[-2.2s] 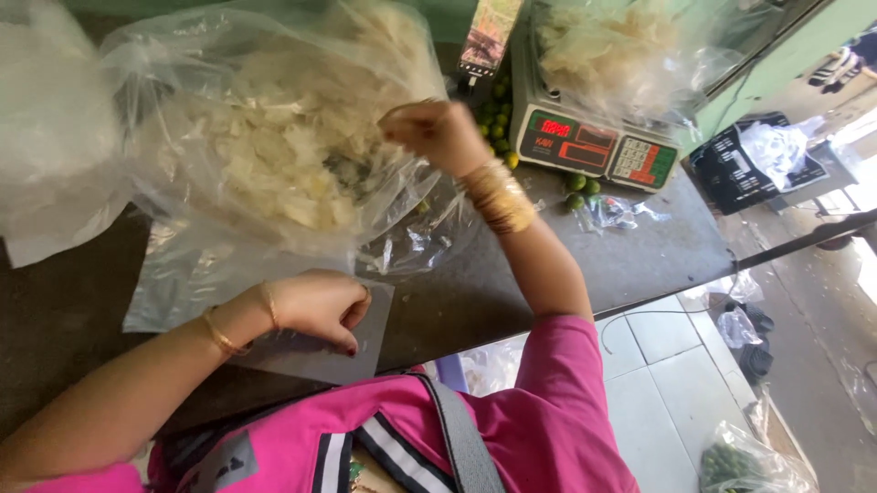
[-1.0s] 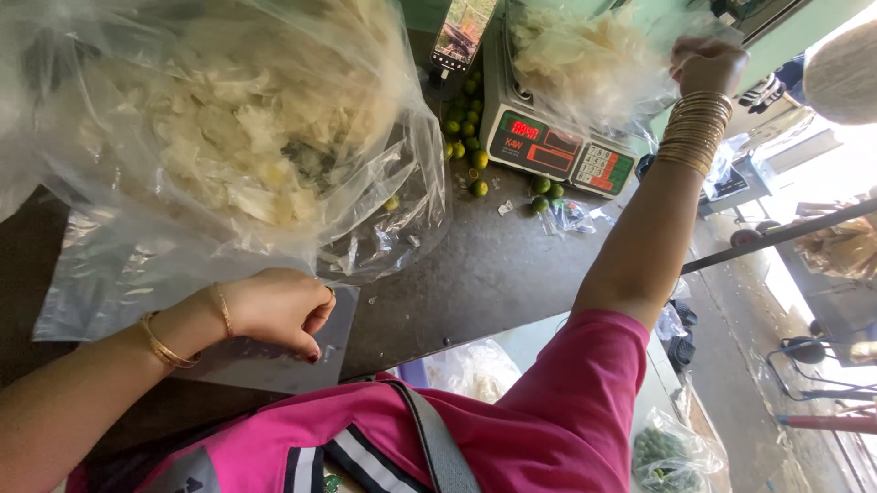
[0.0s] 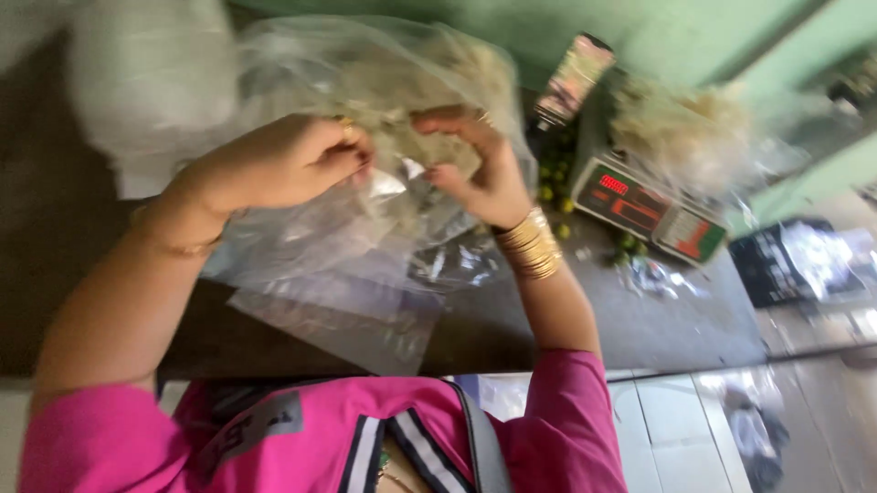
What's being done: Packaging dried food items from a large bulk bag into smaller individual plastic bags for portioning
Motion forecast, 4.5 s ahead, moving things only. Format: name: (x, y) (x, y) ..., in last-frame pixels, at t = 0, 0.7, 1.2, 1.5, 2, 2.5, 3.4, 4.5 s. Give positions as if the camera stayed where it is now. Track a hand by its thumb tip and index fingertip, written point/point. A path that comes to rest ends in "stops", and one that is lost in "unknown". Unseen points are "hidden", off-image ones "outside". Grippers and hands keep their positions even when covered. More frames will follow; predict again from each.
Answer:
small clear plastic bag: (359, 226) (351, 223) (360, 237) (313, 270) (319, 274) (313, 279) (301, 284) (282, 282)
left hand: (364, 167)/(364, 183) (365, 140)/(369, 137) (324, 196)/(301, 199) (290, 231)/(315, 234) (319, 227)/(336, 228) (323, 234)/(340, 236) (321, 242)/(331, 248) (292, 246)/(308, 251)
right hand: (430, 160)/(423, 121) (405, 153)/(405, 140) (427, 182)/(418, 198) (436, 157)/(433, 128) (534, 162)/(528, 155) (514, 165)/(519, 150) (515, 127)/(523, 125) (407, 154)/(428, 122)

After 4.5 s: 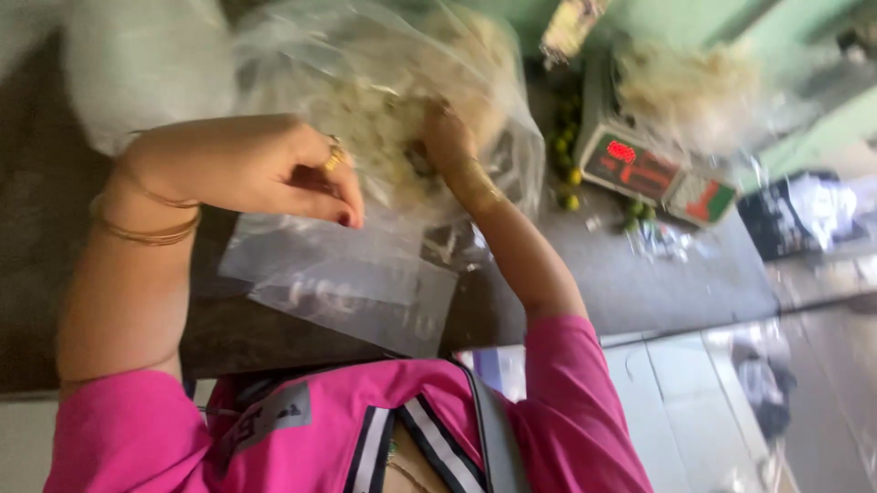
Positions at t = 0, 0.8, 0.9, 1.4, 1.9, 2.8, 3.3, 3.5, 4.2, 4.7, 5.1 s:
small clear plastic bag: (329, 260) (324, 255) (323, 249) (340, 241) (346, 230) (354, 221) (361, 222) (353, 215) (354, 222) (363, 224) (397, 253)
pale dried food piece: hidden hidden hidden hidden hidden hidden (392, 294) (392, 294) (444, 89) hidden hidden
left hand: (345, 224)/(359, 227) (340, 214)/(352, 221) (336, 212)/(348, 217) (357, 200)/(352, 205) (358, 183)/(360, 192) (374, 159)/(381, 159) (368, 158)/(377, 155) (359, 154)/(368, 152) (372, 169)/(381, 165) (379, 176)/(385, 172) (385, 170)/(411, 132)
right hand: (421, 131)/(440, 96) (438, 97)/(435, 89) (450, 89)/(450, 86) (422, 173)/(422, 135) (413, 163)/(406, 133) (384, 168)/(368, 160) (398, 137)/(385, 138) (406, 249)/(395, 235) (438, 121)/(445, 109) (400, 177)/(385, 154) (444, 237)/(441, 238)

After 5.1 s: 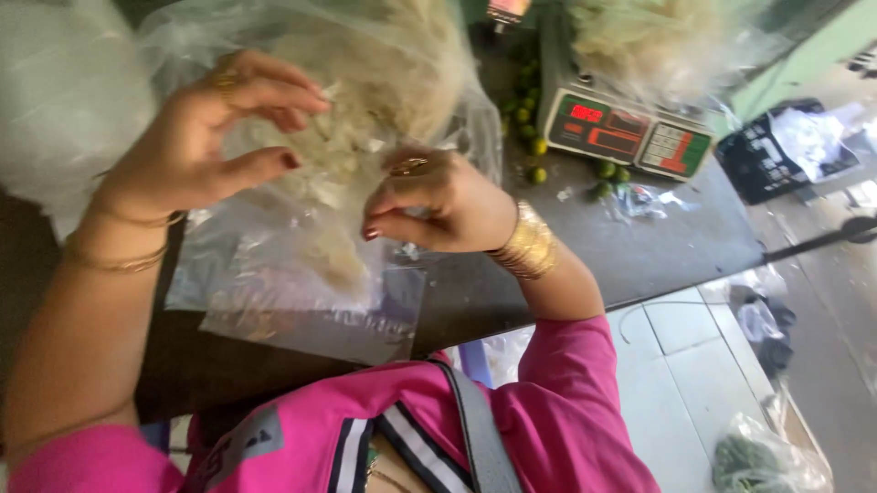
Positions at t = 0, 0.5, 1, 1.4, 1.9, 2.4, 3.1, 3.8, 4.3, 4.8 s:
small clear plastic bag: (332, 249) (669, 32) (655, 47) stops
small clear plastic bag: hidden (277, 257) (277, 257) (277, 257) (277, 257) (292, 264) (281, 230) (281, 250) (207, 283) (173, 277)
left hand: (299, 161)/(320, 114) (305, 160)/(327, 141) (349, 227)/(352, 228) (386, 320)/(381, 289) (390, 317)/(382, 303) (338, 203)/(353, 208) (282, 123)/(295, 120) (269, 182)/(251, 173) (193, 219)/(203, 220) (165, 192)/(182, 205)
right hand: (372, 227)/(372, 228) outside outside/(747, 6) (760, 7)/outside (342, 135)/(330, 123) (368, 101)/(338, 111) (329, 152)/(320, 134) (362, 139)/(347, 134) (374, 134)/(341, 109) (368, 150)/(364, 151)

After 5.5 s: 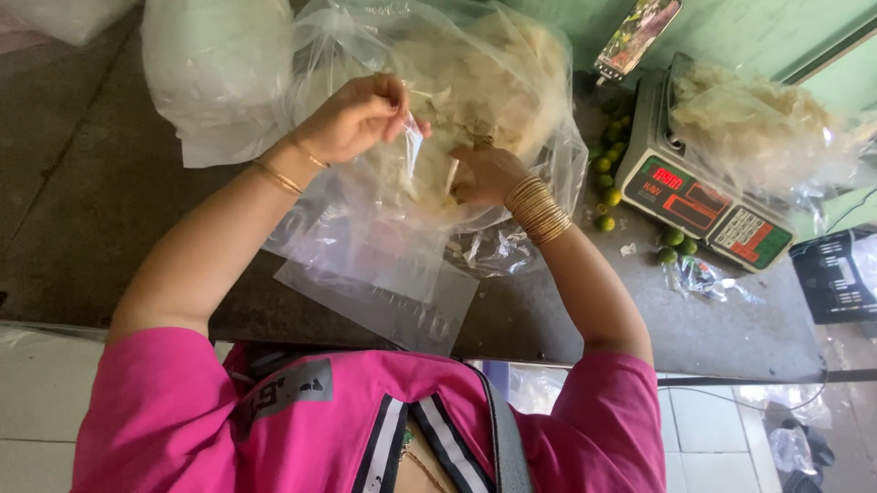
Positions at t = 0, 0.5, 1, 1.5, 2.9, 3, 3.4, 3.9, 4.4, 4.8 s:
small clear plastic bag: (384, 192) (354, 204) (373, 213) (390, 216) (388, 213) (388, 213) (391, 213) (394, 213) (400, 204) (400, 214)
left hand: (397, 107)/(402, 117) (395, 126)/(401, 136) (411, 140)/(419, 146) (423, 137)/(429, 136) (415, 144)/(422, 137) (411, 143)/(418, 137) (398, 147)/(406, 142) (387, 140)/(395, 139) (411, 132)/(416, 121) (424, 147)/(427, 135)
right hand: (455, 200)/(446, 152) (449, 188)/(453, 163) (469, 106)/(465, 114) (419, 152)/(412, 143) (428, 100)/(416, 109) (428, 110)/(402, 147) (456, 117)/(444, 124) (452, 168)/(441, 142) (442, 113)/(444, 110) (439, 140)/(432, 120)

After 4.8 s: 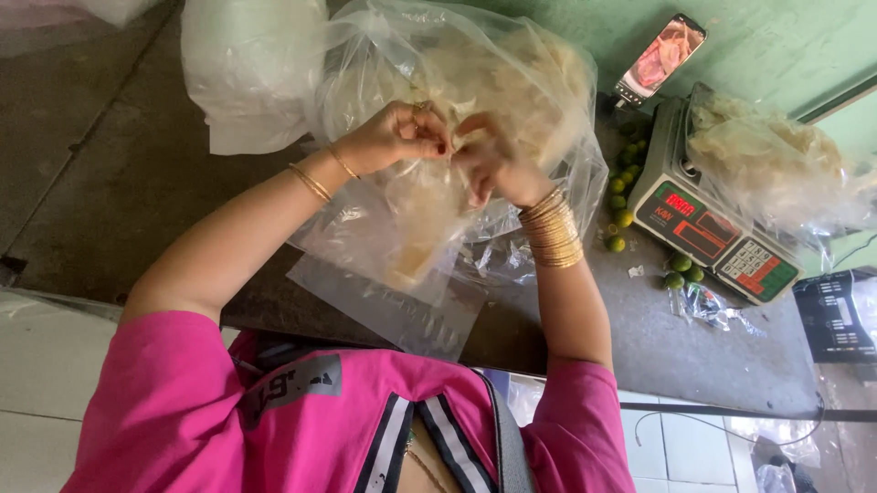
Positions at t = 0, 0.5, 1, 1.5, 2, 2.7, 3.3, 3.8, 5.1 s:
small clear plastic bag: (418, 219) (424, 224) (428, 227) (431, 224) (429, 226) (442, 236) (519, 259) (795, 165) (797, 174)
small clear plastic bag: hidden hidden hidden hidden hidden hidden (410, 241) (410, 241) (416, 263)
left hand: (450, 156)/(454, 145) (454, 160)/(458, 148) (451, 157)/(456, 149) (445, 154)/(450, 142) (447, 152)/(450, 142) (458, 184)/(458, 181) (457, 178)/(485, 150) (421, 331)/(422, 330) (466, 263)/(469, 282)
right hand: (464, 150)/(458, 130) (446, 126)/(456, 149) (452, 161)/(448, 158) (465, 145)/(467, 142) (482, 145)/(482, 158) (468, 227)/(481, 222) (590, 183)/(578, 180) outside (661, 215)/(669, 168)

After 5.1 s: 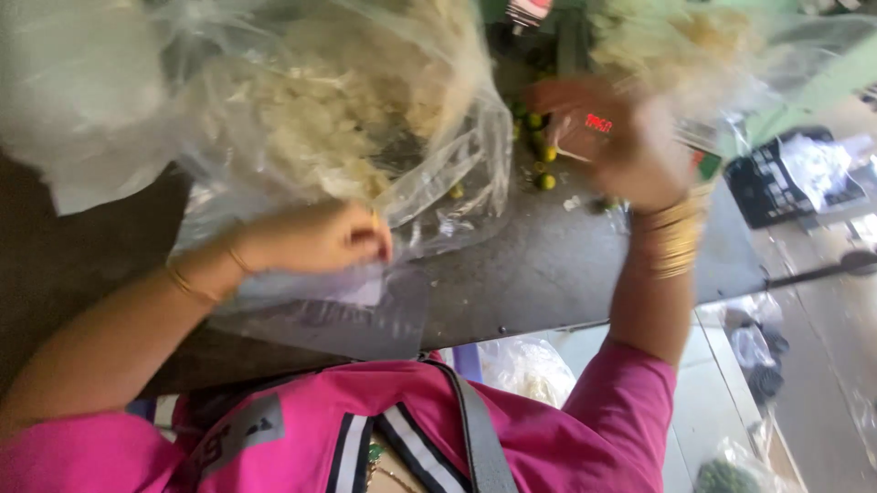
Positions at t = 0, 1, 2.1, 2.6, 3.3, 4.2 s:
small clear plastic bag: (295, 271) (297, 274) (280, 275) (285, 279) (285, 286) (298, 277)
left hand: (374, 246)/(385, 264) (324, 218)/(308, 221) (346, 252)/(347, 261) (346, 254)/(347, 263) (350, 258)/(348, 264) (355, 252)/(356, 257)
right hand: (549, 143)/(540, 92) (380, 206)/(393, 213) (430, 86)/(425, 71) (413, 77)/(424, 67) (409, 147)/(416, 138) (426, 119)/(429, 119)

